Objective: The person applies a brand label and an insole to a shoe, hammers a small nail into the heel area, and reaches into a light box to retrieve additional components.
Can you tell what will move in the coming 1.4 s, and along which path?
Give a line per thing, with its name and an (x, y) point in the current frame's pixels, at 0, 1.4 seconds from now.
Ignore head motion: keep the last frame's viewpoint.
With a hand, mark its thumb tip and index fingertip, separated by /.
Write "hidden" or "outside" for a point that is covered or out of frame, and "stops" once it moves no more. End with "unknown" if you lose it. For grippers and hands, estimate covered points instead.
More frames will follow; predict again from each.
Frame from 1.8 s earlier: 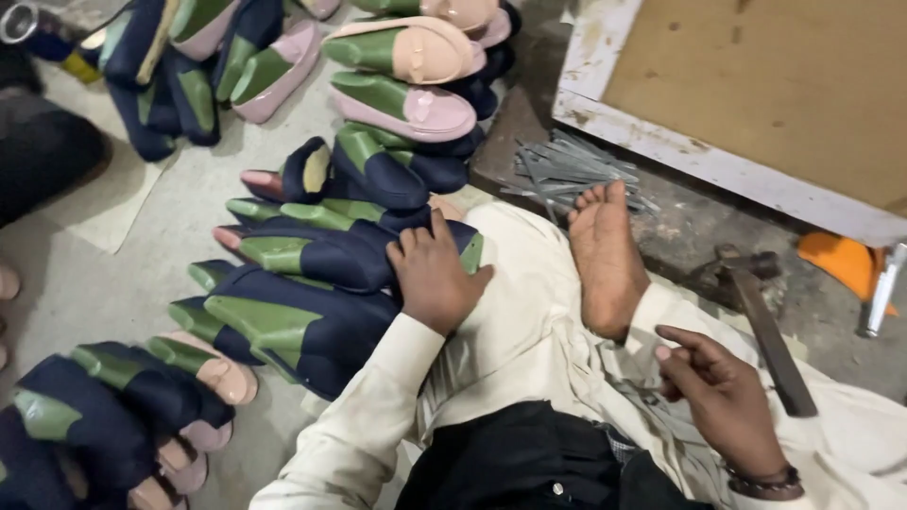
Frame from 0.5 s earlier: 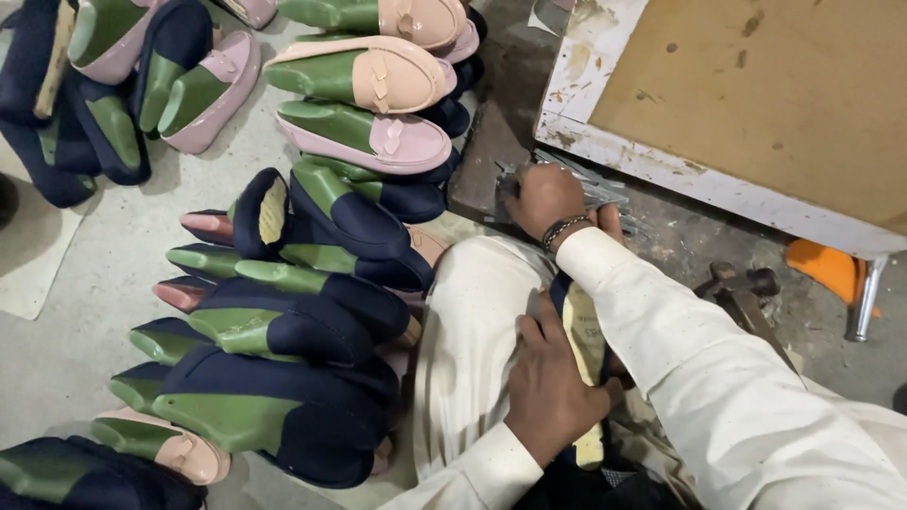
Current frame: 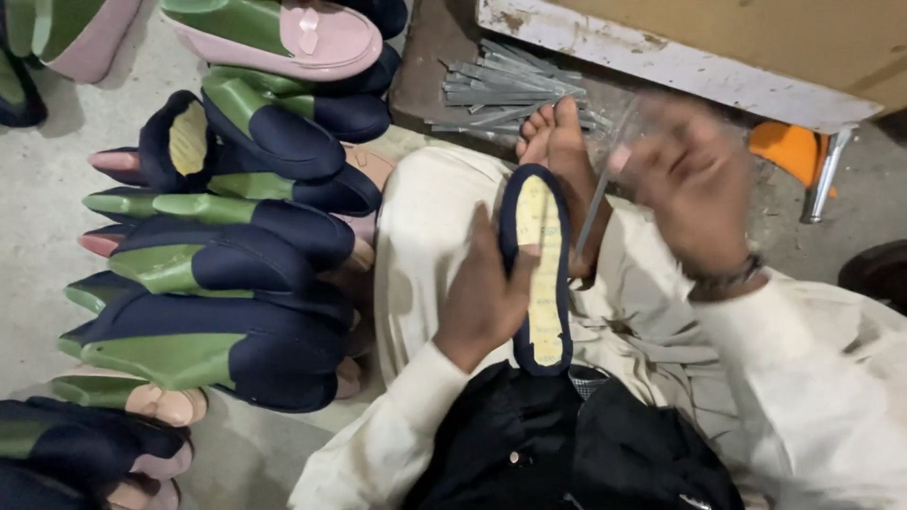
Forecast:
thin metal shank strip: (601, 191) (532, 283)
left hand: (534, 245)/(479, 204) (543, 346)/(491, 266)
right hand: (615, 143)/(634, 98) (540, 237)/(529, 215)

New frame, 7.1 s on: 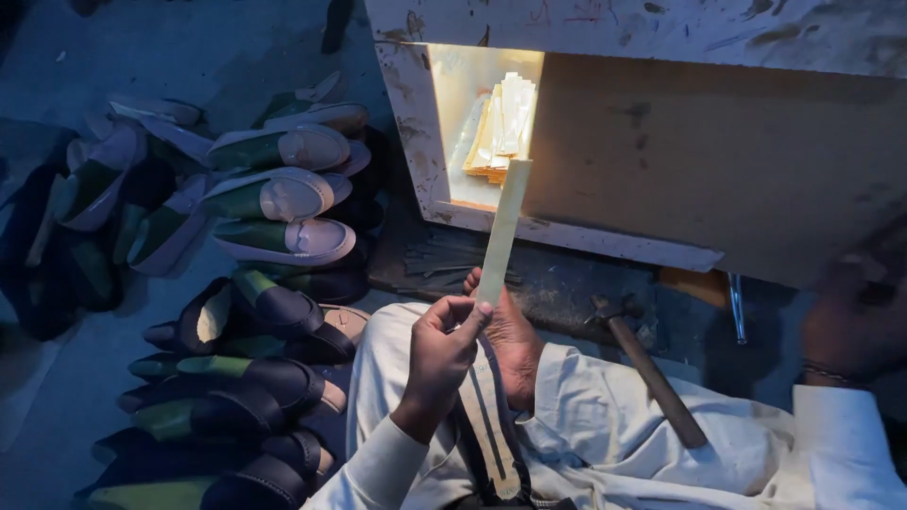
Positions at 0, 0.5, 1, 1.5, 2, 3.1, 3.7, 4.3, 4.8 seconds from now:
navy shoe on green last: (489, 422) (489, 422) (458, 402) (470, 393) (472, 387) (463, 388) (438, 401) (425, 412) (410, 431)
cream strip with large red logo: (503, 234) (520, 328) (489, 386) (493, 386) (492, 384) (486, 390) (484, 395) (481, 406) (476, 406)
wooden-handled hammer: (649, 371) (649, 371) (649, 371) (649, 371) (649, 371) (649, 371) (610, 329) (506, 391) (509, 349)
brown sliding light box door: (716, 163) (569, 211) stops
left hand: (489, 302)/(487, 306) (528, 422)/(516, 416) (457, 351)/(451, 317) (481, 354)/(476, 322) (482, 354)/(473, 322) (480, 404)/(472, 327) (481, 424)/(469, 331) (481, 431)/(464, 339) (473, 433)/(439, 330)
right hand: (841, 251)/(891, 207) (522, 365)/(526, 345) (506, 399)/(503, 371) (508, 395)/(501, 366) (511, 395)/(505, 369) (501, 408)/(498, 385) (608, 340)/(613, 296) (481, 384)/(479, 352) (491, 353)/(499, 324)

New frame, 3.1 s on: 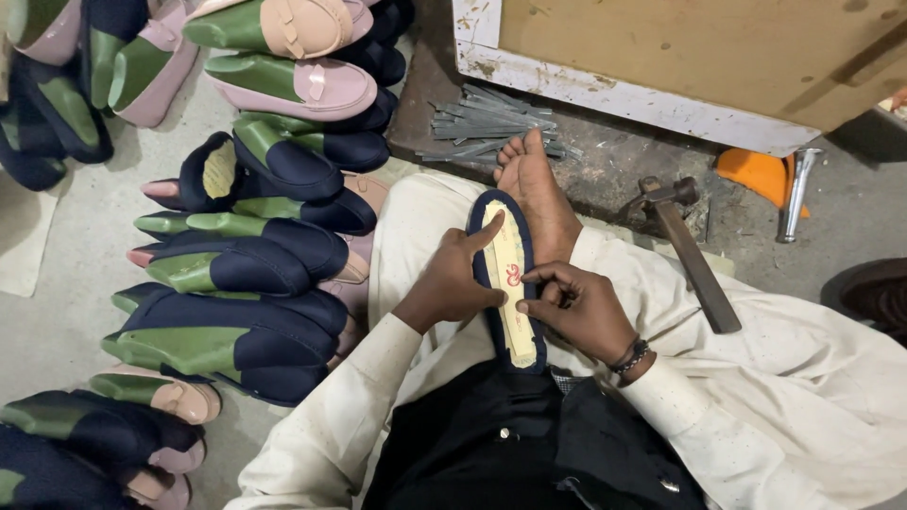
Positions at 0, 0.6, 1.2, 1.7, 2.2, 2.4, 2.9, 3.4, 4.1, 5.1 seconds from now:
navy shoe on green last: (507, 280) (476, 293) (460, 305) (448, 326) (464, 324) (467, 312) (441, 310) (461, 322) (472, 317) (474, 322)
cream strip with large red logo: (510, 283) (507, 288) (503, 299) (500, 300) (505, 297) (509, 294) (502, 303) (505, 299) stops
wooden-handled hammer: (692, 255) (661, 228) (543, 287) (551, 241) (527, 204) (575, 346) (547, 305) (540, 226) (575, 386) (680, 276)
left hand: (502, 297)/(499, 215) (502, 317)/(495, 219) (502, 324)/(489, 227) (496, 326)/(463, 215) (507, 288)/(459, 225) (490, 245)/(464, 225) (452, 244)/(472, 233) (478, 227)/(477, 231) (494, 236)/(481, 231) (488, 230)/(484, 213)
right hand: (525, 303)/(524, 280) (649, 241)/(664, 191) (506, 277)/(506, 242) (520, 244)/(532, 214) (487, 205)/(478, 193) (532, 343)/(544, 324) (488, 303)/(515, 271) (472, 219)/(505, 217) (508, 370)/(513, 338) (599, 261)/(616, 225)

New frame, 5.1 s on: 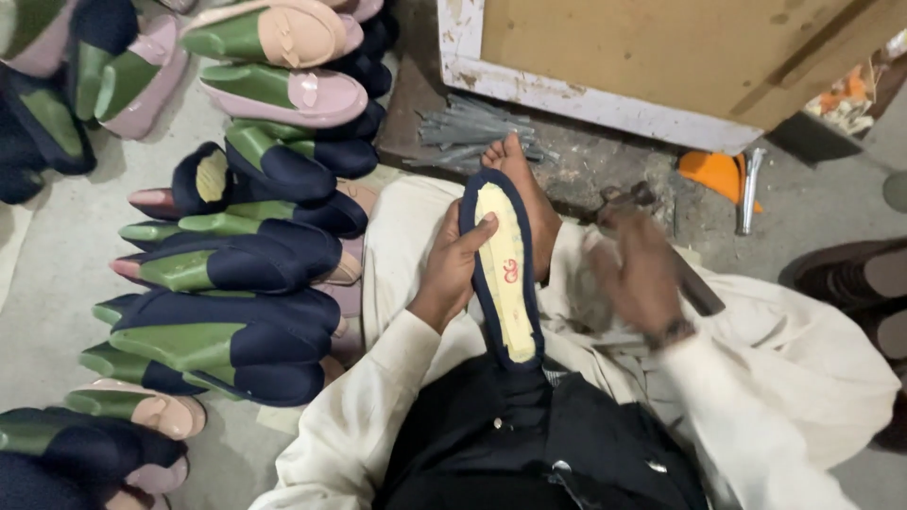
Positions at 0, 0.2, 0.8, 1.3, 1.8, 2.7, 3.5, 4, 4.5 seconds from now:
navy shoe on green last: (503, 269) (533, 261) (543, 283) (530, 273) (233, 193) hidden hidden outside outside
navy shoe on green last: hidden hidden hidden hidden hidden hidden outside (153, 496) (515, 208)
cream strip with large red logo: (507, 275) (536, 267) (548, 286) (565, 260) hidden hidden hidden hidden hidden
left hand: (494, 214)/(488, 201) (521, 195)/(517, 178) (532, 232)/(514, 200) (510, 287)/(544, 256) (266, 261)/(248, 212) (41, 179)/(19, 161) outside outside (467, 309)/(495, 251)
right hand: (596, 243)/(608, 211) (538, 309)/(548, 243) (553, 327)/(543, 273) (574, 287)/(556, 251) (571, 286)/(565, 295) (595, 252)/(592, 254) unknown

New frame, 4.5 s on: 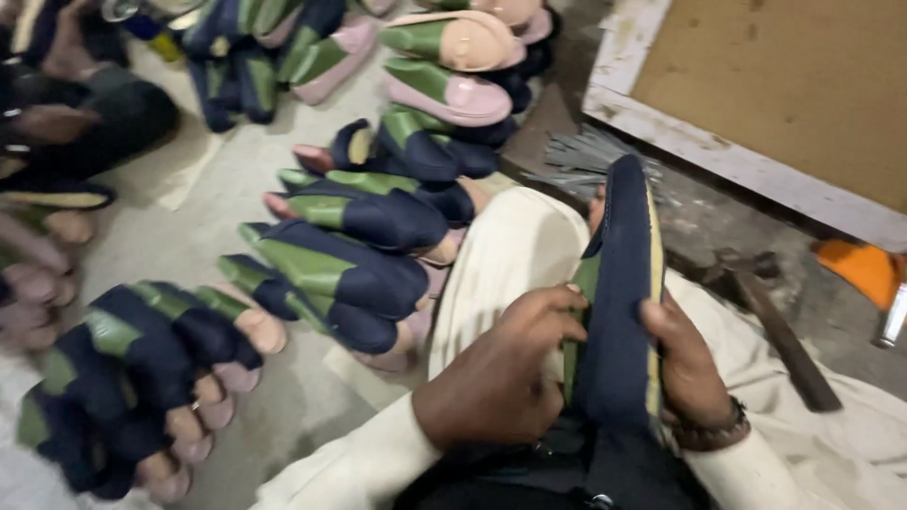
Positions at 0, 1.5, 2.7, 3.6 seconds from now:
navy shoe on green last: (618, 297) (601, 299) (576, 305) (578, 306)
thin metal shank strip: hidden (553, 149) (579, 319) (581, 315)
left hand: (541, 384)/(588, 338) (618, 323)/(559, 257) (581, 352)/(547, 288) (594, 354)/(552, 288)
right hand: (642, 305)/(614, 266) (546, 160)/(550, 157) (589, 263)/(589, 248) (603, 259)/(594, 244)

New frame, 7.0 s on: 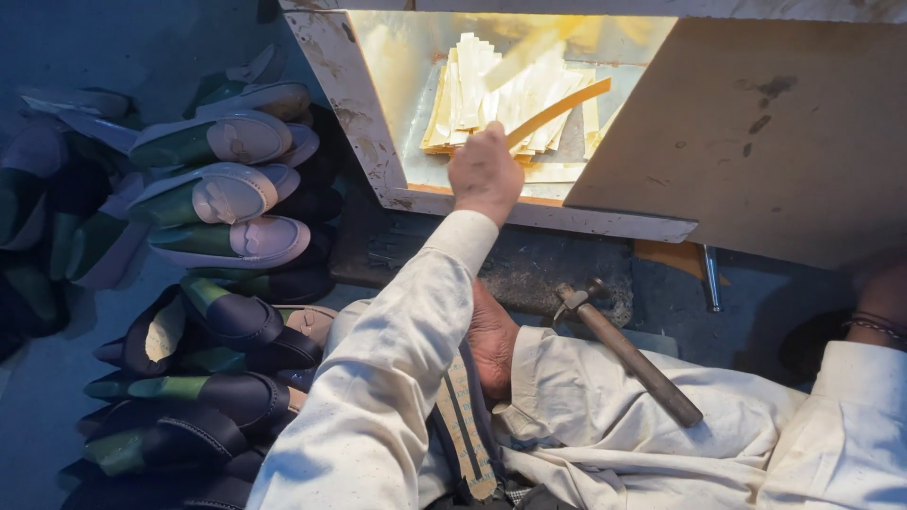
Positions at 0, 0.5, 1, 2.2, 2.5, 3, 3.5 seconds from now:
navy shoe on green last: (465, 422) (465, 422) (465, 422) (467, 385) stops
cream strip with small red mark: (546, 116) (547, 153) (509, 167) (462, 384) stops
brown sliding light box door: hidden (773, 135) (664, 184) stops
left hand: (502, 158)/(499, 155) (523, 170)/(526, 170) (482, 221)/(500, 221) (431, 339)/(432, 306) (446, 341)/(445, 313) (447, 344)/(444, 312) (461, 393)/(444, 315)

